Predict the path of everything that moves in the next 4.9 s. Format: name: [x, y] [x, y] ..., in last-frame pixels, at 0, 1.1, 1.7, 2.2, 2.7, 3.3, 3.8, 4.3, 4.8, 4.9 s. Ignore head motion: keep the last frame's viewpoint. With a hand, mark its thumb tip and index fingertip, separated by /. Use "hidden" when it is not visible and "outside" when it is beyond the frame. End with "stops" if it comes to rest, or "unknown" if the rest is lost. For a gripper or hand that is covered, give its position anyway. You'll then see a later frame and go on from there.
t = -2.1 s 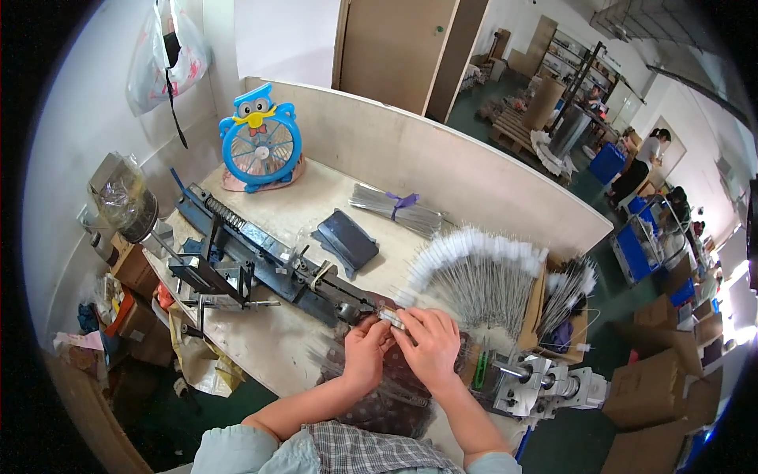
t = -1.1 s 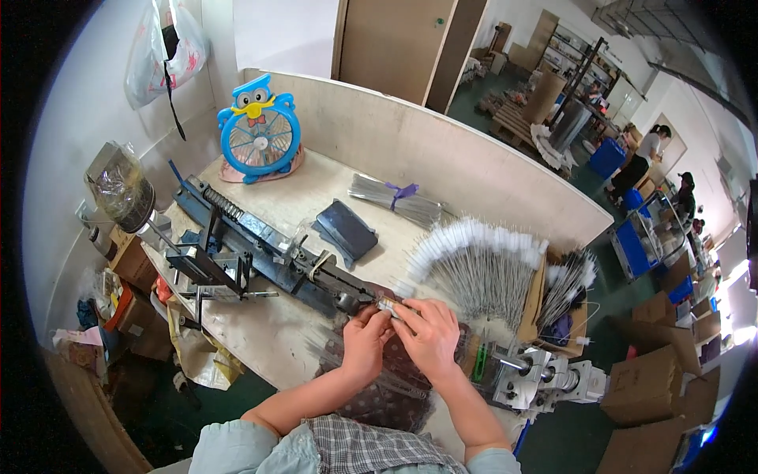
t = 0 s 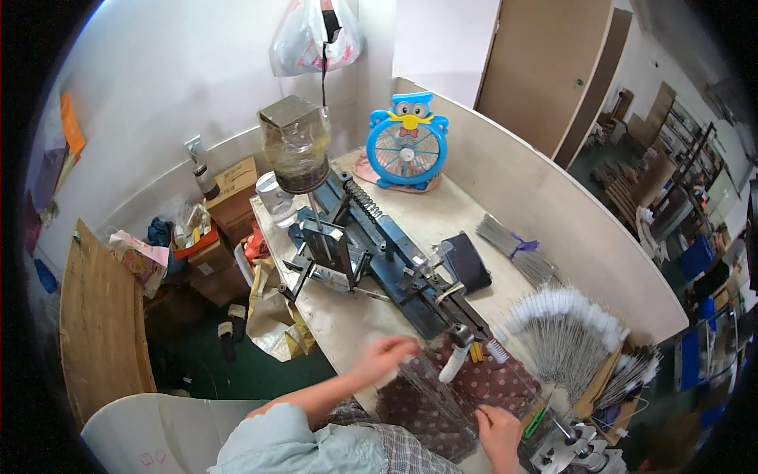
white-wrapped clamp lever: [452, 365] [452, 365] [452, 365] [452, 365] [459, 363] [434, 347] [434, 347] [434, 347] [420, 315] [460, 363]
wire-stem brush with white bristles: hidden hidden hidden hidden hidden hidden hidden [516, 389] [486, 335] [485, 334]
black bristle dispenser crank: [288, 294] [288, 294] [288, 294] [270, 260] [290, 292] stops
left hand: [408, 345]/[414, 342] [364, 302]/[367, 296] [337, 312]/[342, 315] [266, 264]/[272, 275] [456, 366]/[455, 360] [518, 420]/[529, 410] [534, 376]/[545, 367] [456, 413]/[460, 409] [424, 310]/[437, 343] [458, 345]/[450, 370]
right hand: [482, 413]/[485, 408] [484, 412]/[489, 414] [481, 415]/[487, 414] [478, 431]/[482, 430] [483, 437]/[484, 433] [497, 439]/[498, 430] [517, 426]/[521, 421] [535, 403]/[536, 401] [477, 344]/[480, 344] [477, 345]/[481, 345]

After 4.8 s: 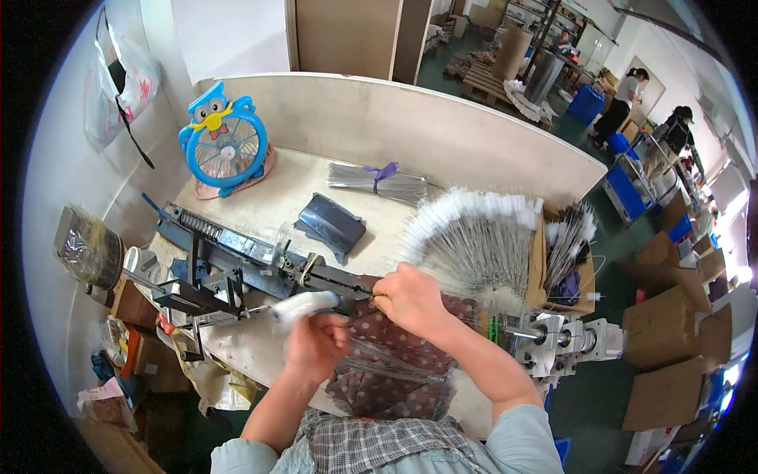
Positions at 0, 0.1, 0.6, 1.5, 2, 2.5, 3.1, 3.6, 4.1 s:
small yellow bristle holder: [383, 306] [383, 306] [383, 306] [394, 331] [432, 308] [411, 296] [398, 302] [390, 296] [387, 297]
white-wrapped clamp lever: [301, 307] [369, 331] stops
wire-stem brush with white bristles: [371, 294] [368, 294] [399, 301] [395, 302] [395, 302] [395, 302] [385, 299] [387, 297] [380, 300]
left hand: [305, 298]/[335, 323] [356, 314]/[367, 339] [379, 329]/[378, 331] [247, 315]/[253, 318] [412, 315]/[419, 319] [383, 306]/[389, 309] [369, 296]/[394, 304] [377, 303]/[385, 300] [381, 303]/[385, 302]
right hand: [376, 301]/[380, 298] [376, 302]/[381, 298] [410, 321]/[408, 313] [403, 336]/[405, 327] [444, 313]/[442, 301] [426, 302]/[427, 293] [401, 300]/[401, 292] [395, 309]/[395, 292] [400, 313]/[396, 297]

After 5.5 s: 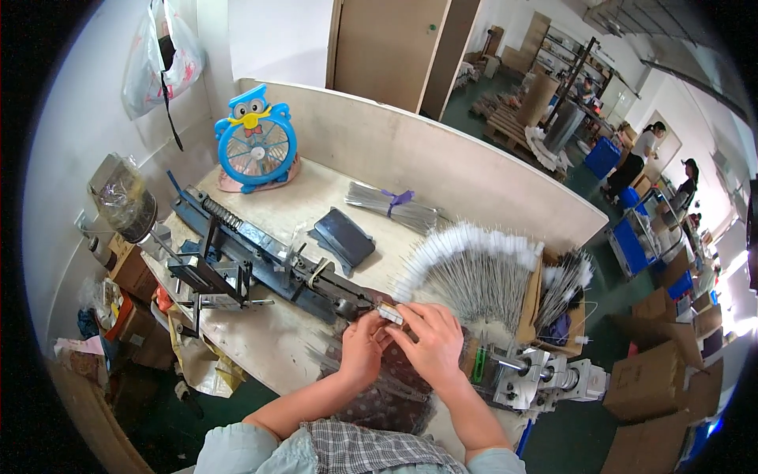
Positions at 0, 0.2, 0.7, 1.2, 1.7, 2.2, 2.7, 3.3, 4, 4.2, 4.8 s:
small yellow bristle holder: [392, 312] [386, 316] [380, 328] [380, 328] [380, 328] [380, 328] [380, 328] [380, 328] [380, 328] [380, 328] [373, 336]
white-wrapped clamp lever: [365, 337] [365, 337] [365, 337] [365, 337] [365, 337] [341, 320] [337, 317] [337, 317] [366, 341] [368, 340] [356, 339]
wire-stem brush with white bristles: [388, 314] [387, 315] [388, 313] [399, 318] [399, 318] [399, 318] [398, 336] hidden hidden hidden hidden
wire-stem brush with white bristles: hidden hidden hidden hidden hidden [404, 371] [490, 322] [411, 327] [371, 306] [379, 305] [385, 313]
black bristle dispenser crank: [188, 333] [188, 333] [188, 333] [182, 305] [189, 332] stops
left hand: [370, 311]/[382, 315] [349, 308]/[375, 318] [366, 330]/[376, 324] [178, 306]/[188, 313] [248, 330]/[259, 330] [335, 304]/[359, 326] [451, 359]/[453, 350] [402, 371]/[410, 360] [365, 332]/[351, 346] [367, 333]/[356, 340] [305, 316]/[303, 313]
right hand: [398, 328]/[404, 312] [408, 335]/[411, 324] [428, 352]/[430, 342] [444, 395]/[443, 394] [448, 392]/[449, 388] [450, 396]/[447, 385] [520, 349]/[520, 337] [451, 348]/[452, 343] [374, 313]/[377, 309] [386, 313]/[387, 305] [370, 339]/[371, 334]

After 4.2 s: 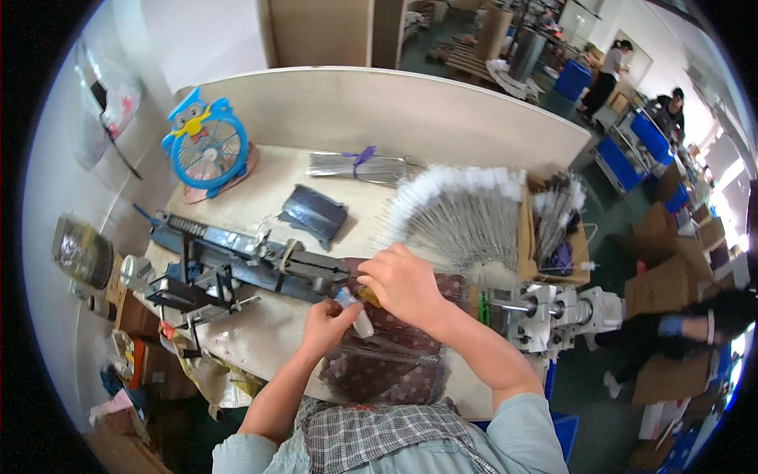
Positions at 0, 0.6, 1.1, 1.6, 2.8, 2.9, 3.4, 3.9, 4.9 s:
small yellow bristle holder: [368, 296] [364, 306] [360, 315] [392, 287] [377, 278] [379, 284] [371, 285] stops
white-wrapped clamp lever: [356, 314] [337, 312] stops
wire-stem brush with white bristles: [356, 275] [371, 280] [371, 280] [371, 280] [371, 280] [371, 278] [364, 281] [372, 279] [375, 281]
left hand: [357, 305]/[349, 315] [293, 304]/[291, 302] [224, 305]/[232, 305] [266, 316]/[268, 320] [365, 287]/[372, 293] [362, 287]/[373, 296] [339, 283]/[361, 280] [369, 288]/[371, 284] [365, 285]/[369, 286]
right hand: [367, 281]/[366, 272] [364, 311]/[364, 305] [368, 321]/[374, 311] [403, 299]/[407, 288] [383, 280]/[384, 272] [383, 280]/[384, 273] [367, 291]/[370, 271] [389, 293]/[384, 278] [386, 293]/[383, 280]

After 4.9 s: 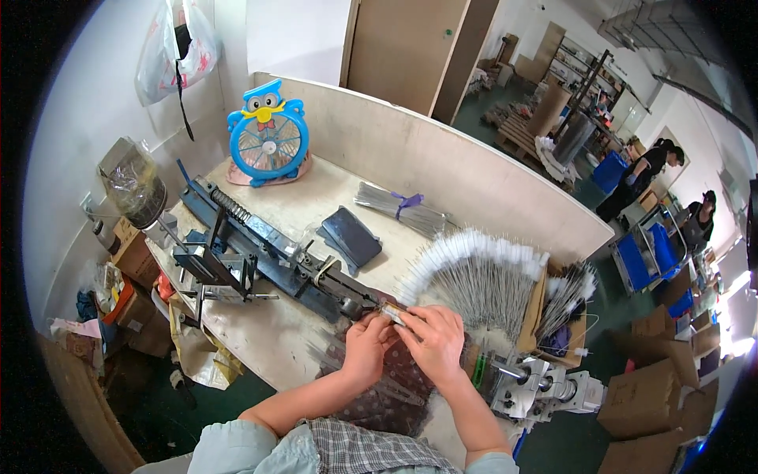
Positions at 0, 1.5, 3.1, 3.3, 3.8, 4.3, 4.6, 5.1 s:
small yellow bristle holder: [394, 313] [398, 328] stops
white-wrapped clamp lever: [348, 328] [348, 328] [348, 328] [348, 328] [348, 328] [348, 328] [348, 328] [363, 332]
wire-stem brush with white bristles: [392, 314] [379, 308] hidden [389, 339] hidden hidden hidden hidden
wire-stem brush with white bristles: hidden hidden hidden hidden [415, 350] [430, 327] [406, 314] [379, 302]
left hand: [386, 315]/[389, 317] [236, 301]/[248, 296] [465, 369]/[473, 356] [467, 351]/[473, 344] [394, 383]/[412, 377] [351, 360]/[358, 352] [360, 345]/[365, 345] [356, 317]/[363, 333]
right hand: [403, 327]/[405, 315] [410, 391]/[413, 385] [425, 398]/[420, 387] [428, 404]/[426, 393] [474, 372]/[474, 364] [476, 358]/[476, 352] [426, 333]/[428, 327] [379, 311]/[382, 308]

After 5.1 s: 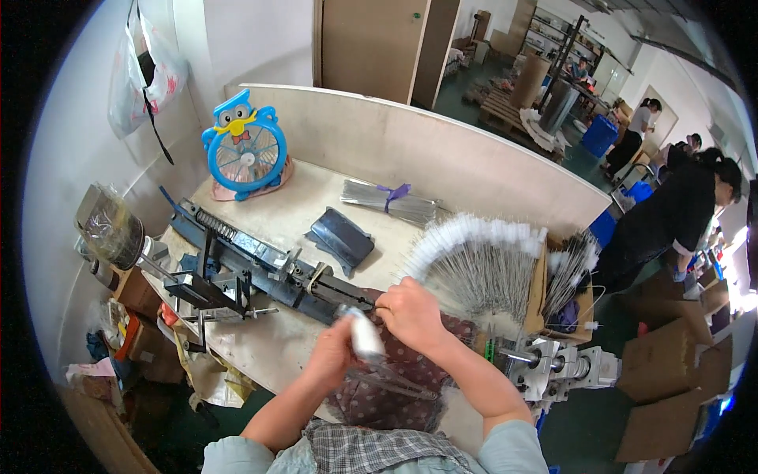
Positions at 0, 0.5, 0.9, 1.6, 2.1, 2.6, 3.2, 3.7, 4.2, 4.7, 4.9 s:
small yellow bristle holder: [396, 327] [393, 326] [394, 339] [419, 329] [434, 336] [398, 308] stops
wire-stem brush with white bristles: [374, 305] [395, 312] [395, 312] [395, 312] [395, 312] [395, 312] [385, 310] stops
left hand: [354, 322]/[364, 337] [383, 336]/[379, 340] [326, 329]/[320, 324] [300, 333]/[303, 334] [417, 327]/[421, 329] [384, 317]/[392, 320] [366, 308]/[385, 310] [387, 315]/[390, 313] [376, 316]/[387, 313] [387, 315]/[390, 315] [386, 313]/[390, 314]
right hand: [377, 312]/[380, 309] [405, 340]/[406, 333] [392, 344]/[400, 337] [429, 337]/[431, 325] [445, 338]/[444, 327] [404, 312]/[409, 305] [389, 320]/[396, 300] [407, 328]/[406, 314] [397, 325]/[396, 308] [402, 326]/[400, 310] [403, 324]/[404, 311]

